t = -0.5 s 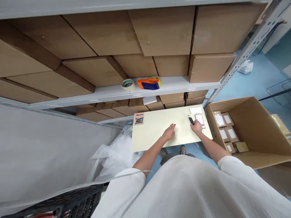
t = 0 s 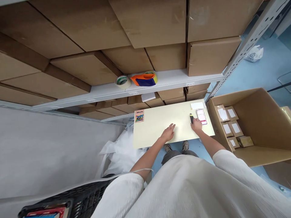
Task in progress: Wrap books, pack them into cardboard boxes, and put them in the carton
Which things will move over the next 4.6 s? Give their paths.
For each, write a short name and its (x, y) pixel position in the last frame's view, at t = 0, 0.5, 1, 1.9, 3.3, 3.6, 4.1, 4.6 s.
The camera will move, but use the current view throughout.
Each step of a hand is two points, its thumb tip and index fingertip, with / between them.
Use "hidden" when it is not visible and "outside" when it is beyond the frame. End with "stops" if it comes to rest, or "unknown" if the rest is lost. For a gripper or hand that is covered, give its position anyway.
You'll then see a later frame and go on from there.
orange and blue tape dispenser: (144, 79) (144, 79) (142, 81) (170, 104) (186, 122) stops
left hand: (173, 132)/(175, 125) (168, 130)/(170, 122) (153, 127)/(155, 119) (159, 129)/(163, 122) (155, 140)/(156, 133) (141, 154)/(141, 146) (125, 168)/(124, 160) (118, 158)/(117, 153)
right hand: (192, 123)/(193, 121) (181, 108)/(181, 107) (147, 85)/(146, 78) (171, 112)/(173, 110) (166, 125)/(166, 124) (150, 136)/(150, 135) (127, 153)/(127, 152) (116, 147)/(116, 147)

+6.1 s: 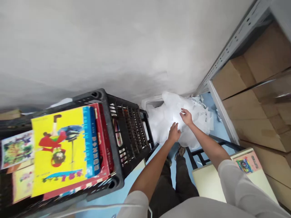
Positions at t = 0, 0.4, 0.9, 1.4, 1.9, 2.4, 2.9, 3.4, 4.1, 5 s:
small pink book: (247, 164) (247, 164) (247, 164) (247, 164) (247, 164) (247, 164) (247, 164) (247, 164) (246, 162) (242, 160)
white foam wrapping sheet: (175, 115) (182, 122) (205, 148) (223, 175) (258, 197) (233, 190) (230, 193) (227, 192) (226, 185) (223, 187)
left hand: (178, 130)/(178, 123) (181, 136)/(183, 127) (198, 163)/(204, 151) (222, 174)/(232, 162) (250, 199)/(256, 191) (214, 194)/(222, 182) (210, 196)/(218, 188) (217, 188)/(226, 180) (212, 185)/(224, 176) (211, 185)/(223, 177)
right hand: (180, 112)/(180, 109) (199, 117)/(203, 115) (241, 184)/(245, 176) outside outside outside (233, 210)/(237, 201) (227, 210)/(232, 201) (241, 170)/(241, 171) (236, 162)/(237, 164)

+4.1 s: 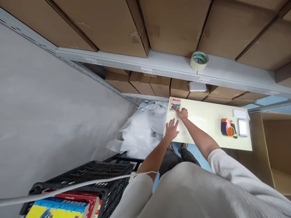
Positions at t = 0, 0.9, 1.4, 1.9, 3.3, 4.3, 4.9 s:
small pink book: (175, 105) (175, 105) (190, 121) (192, 124) (192, 122) (203, 122) (194, 124)
white foam wrapping sheet: (183, 123) (182, 125) (183, 124) (189, 127) (187, 124) (197, 123) (191, 126)
left hand: (178, 131)/(178, 121) (178, 132)/(178, 122) (178, 132)/(178, 120) (187, 132)/(188, 123) (186, 133)/(189, 125) (201, 124)/(201, 127) (188, 124)/(189, 124)
right hand: (178, 110)/(181, 109) (175, 110)/(177, 109) (193, 124)/(192, 124) (202, 129)/(203, 127) (195, 128)/(192, 125) (202, 127)/(205, 126) (197, 128)/(197, 126)

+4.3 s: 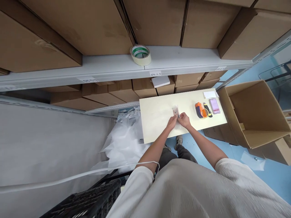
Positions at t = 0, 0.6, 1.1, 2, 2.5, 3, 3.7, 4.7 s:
black and yellow utility knife: (207, 110) (207, 110) (207, 110) (207, 110) (208, 108) (197, 105) (171, 120) (162, 118)
small pink book: (176, 113) (170, 118) (174, 116) (179, 114) stops
white foam wrapping sheet: (173, 116) (169, 120) (173, 119) (180, 116) (181, 116) (180, 118) (169, 120) (168, 119)
left hand: (176, 115)/(178, 118) (165, 119)/(166, 120) (170, 123)/(170, 119) (184, 122)/(187, 119) (182, 123)/(184, 121) (175, 123)/(178, 120) (156, 125)/(158, 119) (158, 125)/(159, 114)
right hand: (178, 118)/(180, 117) (175, 121)/(174, 119) (179, 121)/(179, 118) (209, 116)/(208, 113) (209, 114)/(207, 111) (198, 110)/(196, 106) (173, 122)/(172, 121) (163, 122)/(166, 121)

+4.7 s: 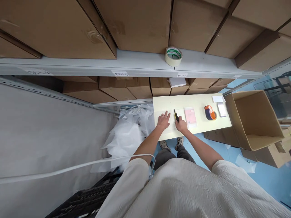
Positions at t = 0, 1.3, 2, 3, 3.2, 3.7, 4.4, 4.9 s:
black and yellow utility knife: (176, 117) (177, 127) (178, 135) (188, 127) (192, 122) (205, 107) (219, 65) (219, 65)
white foam wrapping sheet: (180, 118) (182, 119) (182, 120) (188, 117) stops
white foam sheet piece: hidden hidden hidden (166, 124) (165, 121) (165, 118) stops
left hand: (169, 123)/(170, 113) (169, 125)/(171, 122) (169, 134)/(171, 127) (168, 134)/(169, 132) (167, 129)/(168, 128) (169, 124)/(170, 122) (171, 123)/(170, 119) (171, 122)/(170, 119)
right hand: (177, 121)/(178, 119) (177, 131)/(178, 130) (179, 140)/(180, 137) (188, 128)/(188, 129) (191, 123)/(191, 122) (202, 112)/(200, 105) (220, 69)/(220, 63) (219, 72)/(216, 67)

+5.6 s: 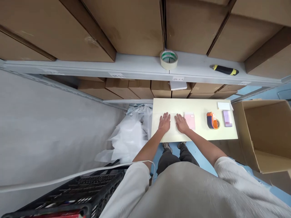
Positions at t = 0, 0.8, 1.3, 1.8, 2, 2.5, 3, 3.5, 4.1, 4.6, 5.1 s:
white foam sheet piece: (163, 122) (160, 123) (160, 123) (160, 123) (160, 124) (160, 123) (160, 124) (158, 126) (130, 132) (114, 140) (117, 140)
left hand: (169, 122)/(170, 115) (167, 122)/(165, 114) (166, 122)/(164, 115) (168, 128)/(166, 120) (168, 128)/(166, 120) (167, 128)/(164, 120) (164, 129)/(163, 121) (156, 129)/(157, 128) (133, 139)/(127, 131) (125, 146)/(111, 142) (133, 141)/(126, 136)
right hand: (177, 123)/(174, 116) (173, 124)/(174, 116) (174, 123)/(176, 115) (172, 127)/(173, 119) (173, 127)/(174, 119) (174, 127)/(175, 119) (168, 128)/(167, 122) (164, 129)/(165, 128) (143, 133)/(140, 130) (132, 139)/(129, 137) (139, 136)/(135, 134)

